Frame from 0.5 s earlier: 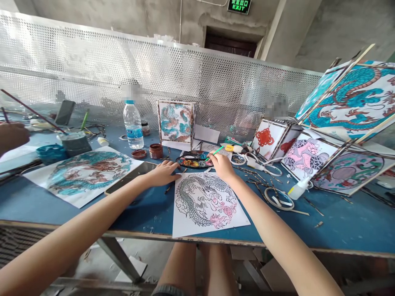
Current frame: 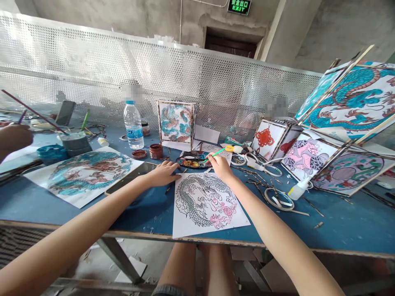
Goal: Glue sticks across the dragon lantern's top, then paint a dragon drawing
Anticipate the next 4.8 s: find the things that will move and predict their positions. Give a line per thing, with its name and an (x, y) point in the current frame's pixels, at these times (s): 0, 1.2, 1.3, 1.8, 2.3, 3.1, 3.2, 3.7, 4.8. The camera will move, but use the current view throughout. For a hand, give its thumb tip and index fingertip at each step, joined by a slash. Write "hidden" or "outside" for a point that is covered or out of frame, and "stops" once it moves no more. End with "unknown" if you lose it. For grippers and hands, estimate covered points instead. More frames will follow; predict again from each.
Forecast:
green paintbrush: (213, 156) (198, 179) (202, 186) (208, 193) (208, 194) (205, 193) (209, 193) (210, 183) (195, 167)
right hand: (209, 154)/(206, 160) (192, 186)/(191, 193) (195, 192)/(194, 199) (203, 197)/(203, 206) (203, 200)/(204, 208) (203, 198)/(208, 208) (204, 197)/(208, 207) (203, 185)/(200, 191) (189, 170)/(187, 173)

